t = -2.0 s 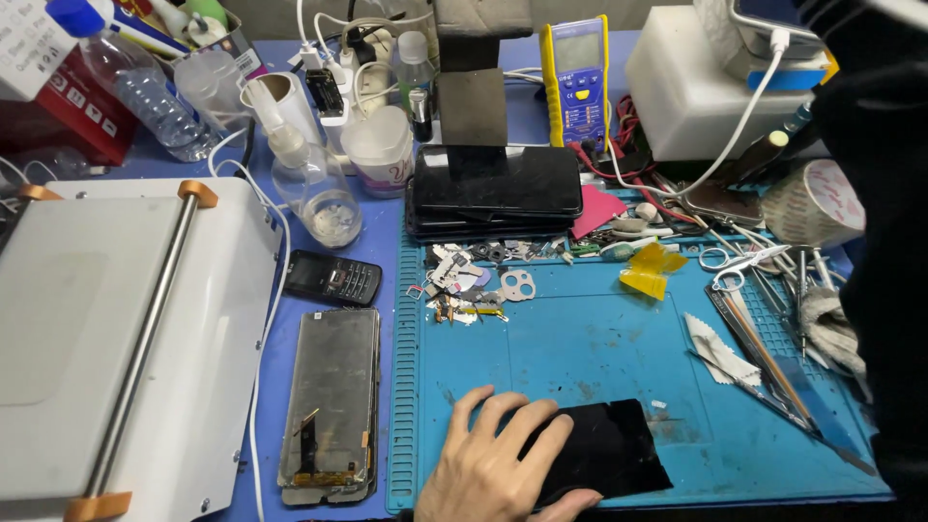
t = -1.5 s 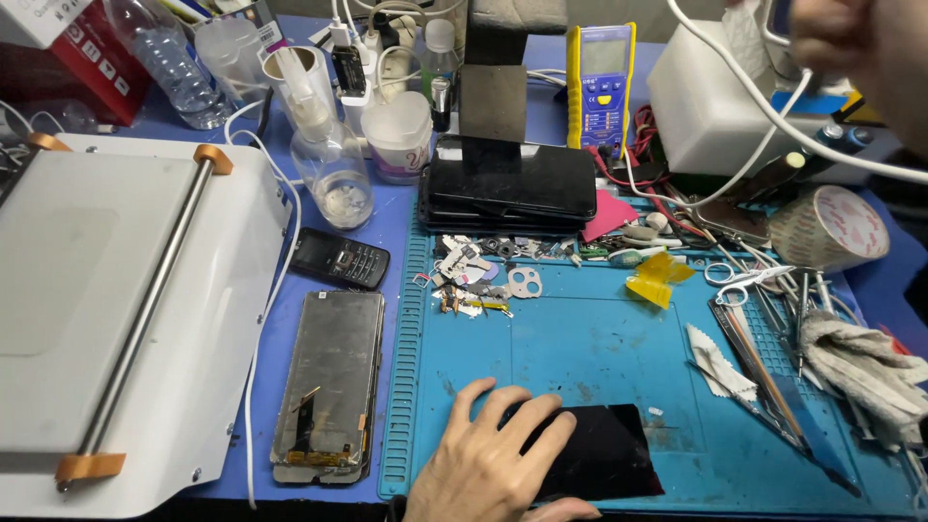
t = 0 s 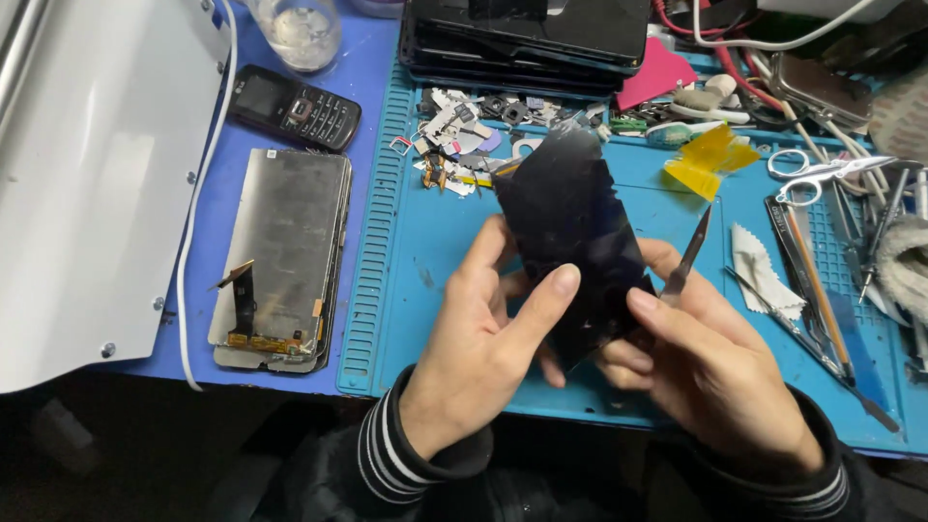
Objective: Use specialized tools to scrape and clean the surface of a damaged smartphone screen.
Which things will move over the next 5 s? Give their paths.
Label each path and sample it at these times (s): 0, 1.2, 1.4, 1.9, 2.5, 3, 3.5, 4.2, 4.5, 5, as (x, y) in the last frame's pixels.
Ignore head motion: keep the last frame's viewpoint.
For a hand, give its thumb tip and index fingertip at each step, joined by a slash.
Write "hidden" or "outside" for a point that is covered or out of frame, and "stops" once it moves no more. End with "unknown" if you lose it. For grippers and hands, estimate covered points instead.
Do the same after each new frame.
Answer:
cracked black phone screen: (576, 244) (552, 243) (557, 247) (581, 278) (593, 283) (604, 301) (610, 310) (613, 311) (614, 307) (597, 324)
metal scalpel: (676, 283) (827, 268) (785, 251) (815, 255) (784, 258) (800, 257) (802, 247) (797, 253) (797, 258) (777, 259)
left hand: (573, 284)/(564, 221) (556, 279)/(525, 193) (563, 285)/(533, 200) (583, 328)/(555, 215) (592, 333)/(568, 222) (599, 351)/(584, 249) (605, 364)/(595, 255) (608, 365)/(597, 270) (616, 338)/(599, 258) (602, 292)/(593, 278)
right hand: (644, 305)/(606, 258) (799, 284)/(826, 219) (839, 276)/(801, 219) (845, 246)/(808, 234) (738, 259)/(760, 238) (762, 253)/(776, 234) (766, 241)/(769, 228) (757, 245)/(762, 236) (752, 251)/(759, 241) (730, 263)/(736, 248)

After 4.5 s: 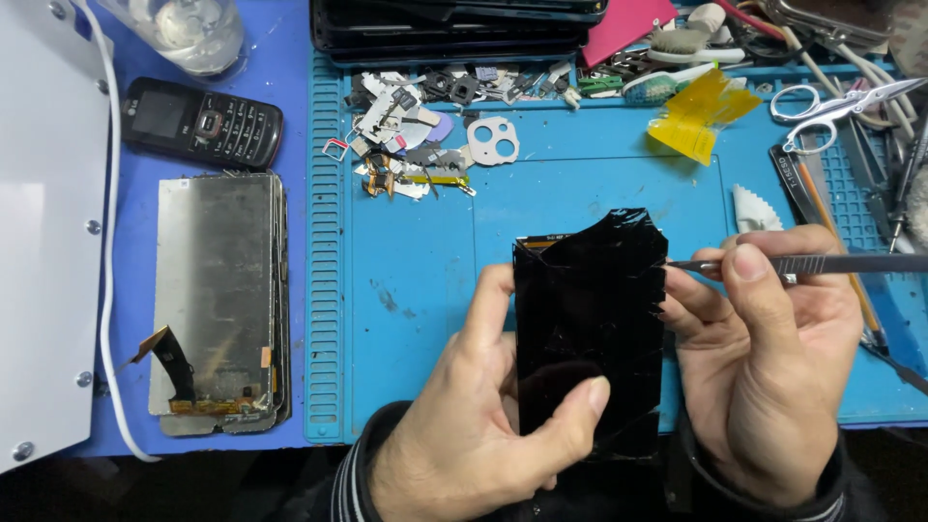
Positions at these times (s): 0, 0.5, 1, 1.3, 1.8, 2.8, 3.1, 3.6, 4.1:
cracked black phone screen: (590, 341) (569, 366) (579, 388) (565, 385) (558, 397) stops
metal scalpel: (805, 264) (781, 270) (770, 274) (761, 280) (752, 253) (751, 262) (746, 263) stops
left hand: (590, 400)/(566, 290) (570, 343)/(559, 321) (583, 363)/(582, 315) (572, 360)/(532, 234) (555, 345)/(554, 319) (565, 350)/(562, 314) stops
right hand: (749, 259)/(758, 241) (724, 277)/(731, 256) (711, 284)/(722, 264) (709, 289)/(714, 266) (710, 263)/(710, 241) (700, 268)/(716, 250) (699, 274)/(713, 256) (698, 270)/(713, 249) (696, 269)/(706, 255)

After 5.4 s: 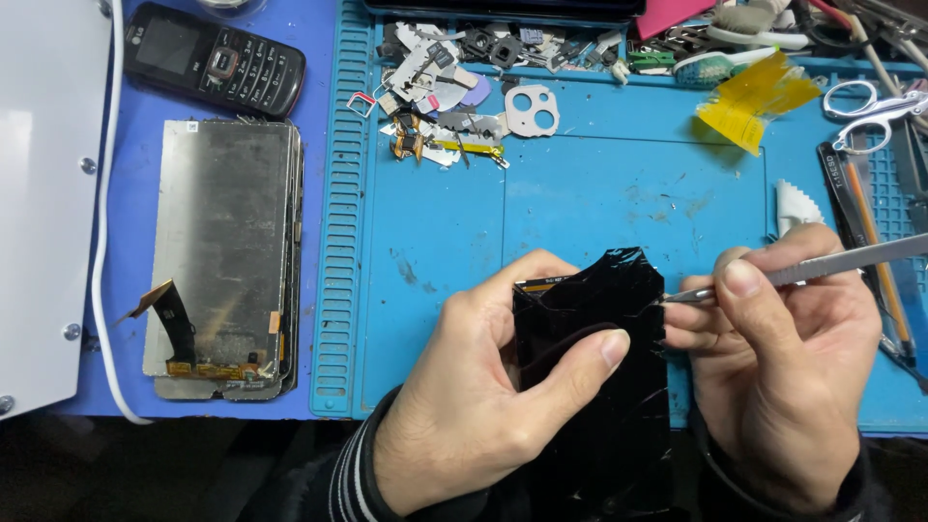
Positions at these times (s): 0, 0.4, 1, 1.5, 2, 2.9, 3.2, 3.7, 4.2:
cracked black phone screen: (596, 394) (596, 396) (592, 393) (587, 377) (586, 384) (608, 415) (624, 437) (616, 420) (609, 409)
metal scalpel: (796, 273) (796, 274) (793, 276) (796, 330) (862, 387) (729, 384) (833, 388) (785, 337) (760, 324)
left hand: (612, 355)/(606, 323) (615, 362)/(609, 324) (610, 354)/(607, 319) (603, 333)/(597, 297) (591, 332)/(587, 295) (630, 399)/(623, 348) (632, 393)/(623, 345) (613, 368)/(599, 320) (597, 350)/(585, 307)
right hand: (743, 275)/(761, 262) (736, 280)/(761, 264) (733, 282)/(761, 272) (718, 293)/(789, 295) (800, 322)/(854, 335) (652, 355)/(681, 333) (747, 331)/(778, 318) (707, 301)/(723, 300) (698, 314)/(722, 298)

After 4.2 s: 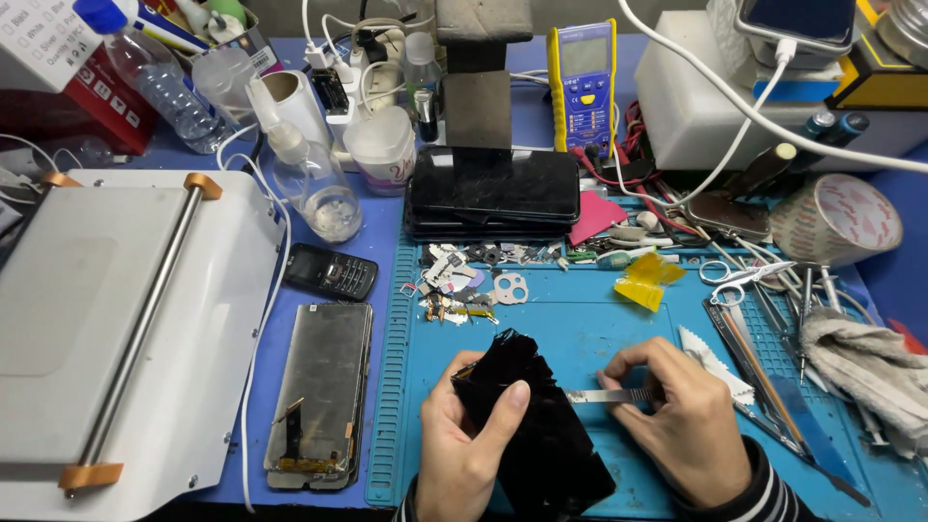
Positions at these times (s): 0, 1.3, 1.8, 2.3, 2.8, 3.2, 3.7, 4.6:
cracked black phone screen: (535, 431) (554, 437) (550, 428) (559, 453) (560, 459) (558, 457) (557, 455) (580, 447)
metal scalpel: (642, 394) (694, 339) (682, 348) (644, 377) (639, 386) (645, 382) (643, 381) (664, 385)
left hand: (522, 393)/(518, 375) (556, 407)/(564, 389) (555, 403)/(552, 390) (554, 417)/(567, 402) (558, 424)/(565, 419) (551, 411)/(567, 396) (551, 411)/(568, 396) (556, 415)/(562, 405)
right hand: (609, 393)/(614, 379) (710, 326)/(700, 318) (711, 345)/(685, 333) (614, 374)/(603, 349) (601, 397)/(595, 373) (612, 382)/(604, 365) (605, 391)/(598, 366) (631, 389)/(625, 368)

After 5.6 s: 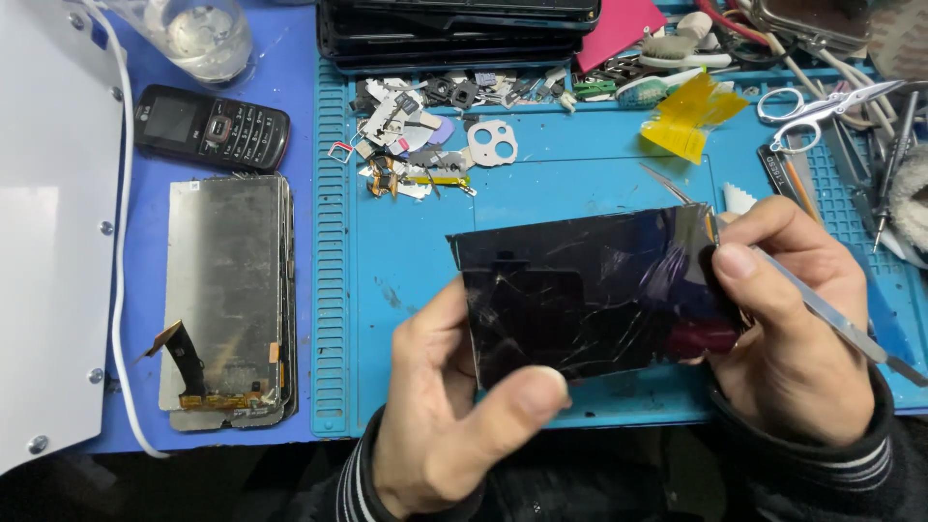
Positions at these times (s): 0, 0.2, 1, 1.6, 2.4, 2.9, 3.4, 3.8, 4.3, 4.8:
cracked black phone screen: (594, 296) (557, 317) (490, 322) (488, 319) (484, 313) (485, 317) (485, 316) (482, 317) (489, 311) (491, 309)
metal scalpel: (789, 280) (729, 279) (775, 260) (746, 275) (747, 274) (745, 272) (744, 269) (744, 268) (747, 270) (751, 271)
left hand: (547, 392)/(561, 279) (579, 374)/(578, 369) (536, 332)/(576, 367) (535, 326)/(579, 358) (534, 324)/(574, 352) (536, 330)/(576, 349) (535, 327)/(573, 342) (535, 331)/(547, 250) (535, 329)/(575, 333) (534, 322)/(577, 359)
right hand: (731, 258)/(729, 255) (683, 297)/(690, 270) (788, 242)/(755, 232) (784, 268)/(755, 243) (774, 268)/(751, 239) (773, 266)/(751, 238) (768, 268)/(750, 234) (764, 266)/(751, 236) (769, 272)/(750, 236) (773, 269)/(750, 242)

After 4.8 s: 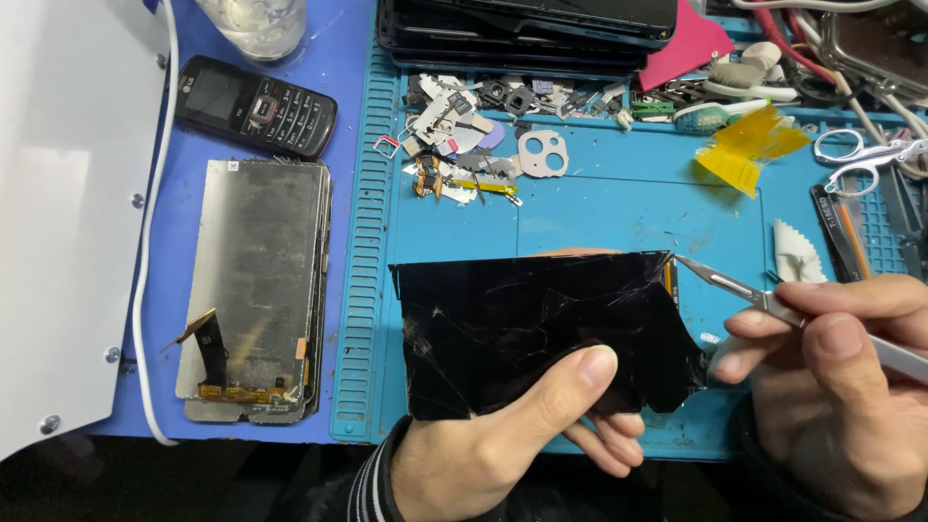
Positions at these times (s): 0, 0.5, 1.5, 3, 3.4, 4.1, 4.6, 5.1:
metal scalpel: (815, 320) (817, 323) (819, 322) (814, 319) (817, 323) (819, 327) (809, 334) (800, 333)
right hand: (842, 322)/(815, 289) (841, 324)/(809, 284) (839, 317)/(808, 285) (836, 315)/(807, 283) (838, 321)/(808, 290) (838, 323)/(803, 295) (830, 324)/(797, 297) (819, 325)/(789, 298)

